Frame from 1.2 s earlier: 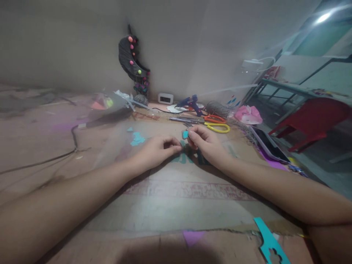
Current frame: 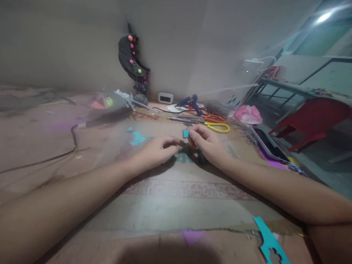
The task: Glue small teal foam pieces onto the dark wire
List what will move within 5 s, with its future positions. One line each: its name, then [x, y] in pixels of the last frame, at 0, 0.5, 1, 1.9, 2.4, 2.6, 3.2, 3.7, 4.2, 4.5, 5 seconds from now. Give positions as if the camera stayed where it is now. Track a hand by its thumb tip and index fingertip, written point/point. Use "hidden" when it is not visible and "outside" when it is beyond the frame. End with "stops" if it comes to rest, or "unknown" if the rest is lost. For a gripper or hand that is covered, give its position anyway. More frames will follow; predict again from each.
small teal foam piece on dark wire: [185, 133] [190, 129] [183, 138] [177, 134] [179, 136] [177, 134] [178, 135] [179, 136] [176, 134] stops
dark blue hot glue gun: [190, 101] [190, 101] [190, 101] [190, 101] [190, 101] [190, 101] [190, 101] [192, 98] [211, 114] [208, 129] [205, 135]
left hand: [180, 148]/[186, 149] [169, 127]/[169, 137] [169, 126]/[169, 136] [176, 133]/[174, 140] [177, 136]/[174, 144] [176, 134]/[173, 140] [176, 134]/[173, 141] [175, 134]/[172, 141] [174, 132]/[172, 139] stops
right hand: [189, 131]/[190, 138] [193, 126]/[195, 135] [185, 134]/[188, 141] [181, 140]/[180, 140] [185, 138]/[186, 142] [188, 140]/[187, 142] [196, 114]/[198, 105] [193, 107]/[195, 104] [203, 127]/[201, 128] [204, 139]/[200, 142] [202, 142]/[200, 138]

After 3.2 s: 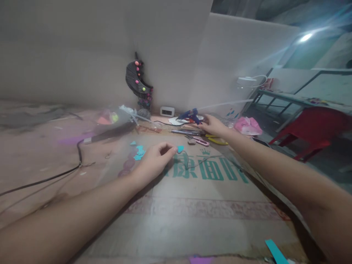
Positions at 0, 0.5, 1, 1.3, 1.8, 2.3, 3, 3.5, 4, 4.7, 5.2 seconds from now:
dark blue hot glue gun: [190, 115] [193, 113] [212, 135] [210, 150] [207, 154] [205, 155] [204, 155] [204, 155] [209, 129] [189, 115] [190, 117]
right hand: [197, 127]/[199, 118] [194, 120]/[196, 117] [205, 141]/[203, 142] [207, 154]/[202, 156] [204, 156]/[202, 152] [202, 157]/[203, 153] [202, 157]/[202, 154] [201, 157]/[199, 153] [208, 129]/[203, 137] [189, 119]/[192, 121] unknown

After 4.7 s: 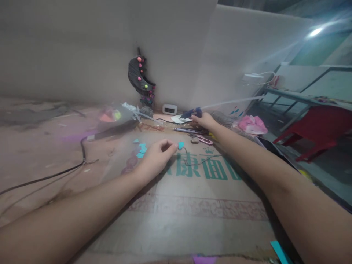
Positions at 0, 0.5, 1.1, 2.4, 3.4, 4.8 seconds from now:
small teal foam piece on dark wire: [181, 145] [181, 145] [181, 144] [186, 154] [188, 156] [186, 153]
left hand: [178, 144]/[175, 152] [178, 144]/[176, 151] [179, 143]/[176, 150] [185, 153]/[183, 160] [186, 155]/[185, 162] [186, 152]/[182, 159]

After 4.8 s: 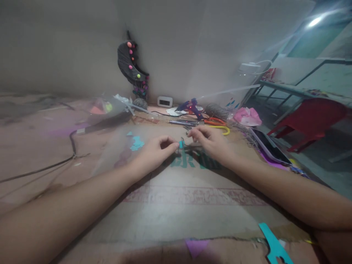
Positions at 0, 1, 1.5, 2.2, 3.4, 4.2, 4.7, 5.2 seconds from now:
small teal foam piece on dark wire: [181, 144] [177, 138] [179, 137] [179, 139] [180, 142] [178, 139] [180, 141] [180, 142]
small dark metal snips: [193, 131] [190, 137] [192, 137] [194, 136] [194, 137] [200, 131] [193, 137] [195, 136]
left hand: [180, 144]/[177, 150] [174, 138]/[172, 146] [177, 137]/[175, 143] [179, 143]/[176, 149] [179, 145]/[177, 148] [179, 141]/[173, 146] [179, 145]/[176, 148] [180, 145]/[177, 149]
right hand: [191, 131]/[190, 137] [194, 137]/[189, 137] [179, 145]/[180, 146] [180, 143]/[181, 141] [181, 143]/[183, 143] [189, 132]/[187, 137] [180, 147]/[184, 142] [182, 144]/[186, 142]

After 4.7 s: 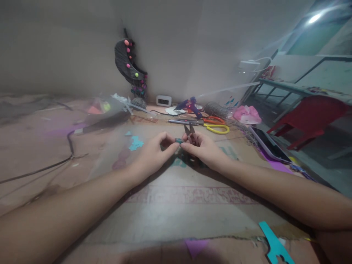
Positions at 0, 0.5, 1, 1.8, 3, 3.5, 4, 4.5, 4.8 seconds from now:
small teal foam piece on dark wire: [179, 141] [179, 141] [180, 143] [181, 142] [179, 150] [180, 146] [181, 142] [181, 144] [181, 145]
left hand: [178, 144]/[175, 147] [179, 145]/[176, 148] [181, 143]/[183, 141] [180, 142]/[179, 143] [179, 145]/[180, 150] [177, 137]/[180, 137] [180, 141]/[179, 147] [181, 145]/[178, 150] [181, 146]/[179, 150]
right hand: [179, 146]/[183, 141] [181, 144]/[185, 142] [180, 143]/[183, 143] [183, 140]/[187, 144] [180, 146]/[184, 149] [183, 143]/[184, 144] [183, 140]/[186, 142] [182, 141]/[184, 144] [182, 143]/[186, 145]

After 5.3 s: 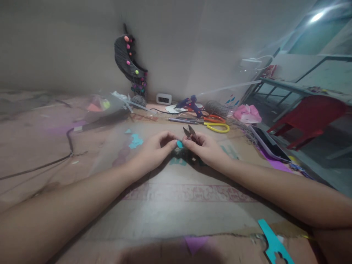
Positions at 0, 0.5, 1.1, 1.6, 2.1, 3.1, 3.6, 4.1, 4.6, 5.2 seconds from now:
small teal foam piece on dark wire: [180, 144] [180, 139] [179, 139] [179, 139] [180, 142] [180, 139] [176, 137] [176, 137] [175, 139] [175, 140]
left hand: [180, 141]/[181, 144] [177, 137]/[175, 145] [179, 140]/[176, 147] [180, 142]/[176, 148] [180, 144]/[177, 149] [180, 141]/[177, 148] [176, 139]/[172, 147] [175, 140]/[171, 147] [175, 143]/[171, 148] [174, 144]/[171, 148]
right hand: [181, 141]/[185, 145] [182, 137]/[188, 143] [184, 136]/[185, 139] [180, 143]/[183, 142] [183, 143]/[185, 144] [181, 139]/[183, 142] [195, 133]/[185, 122] [192, 138]/[185, 133] [191, 140]/[183, 134] [192, 141]/[185, 133]

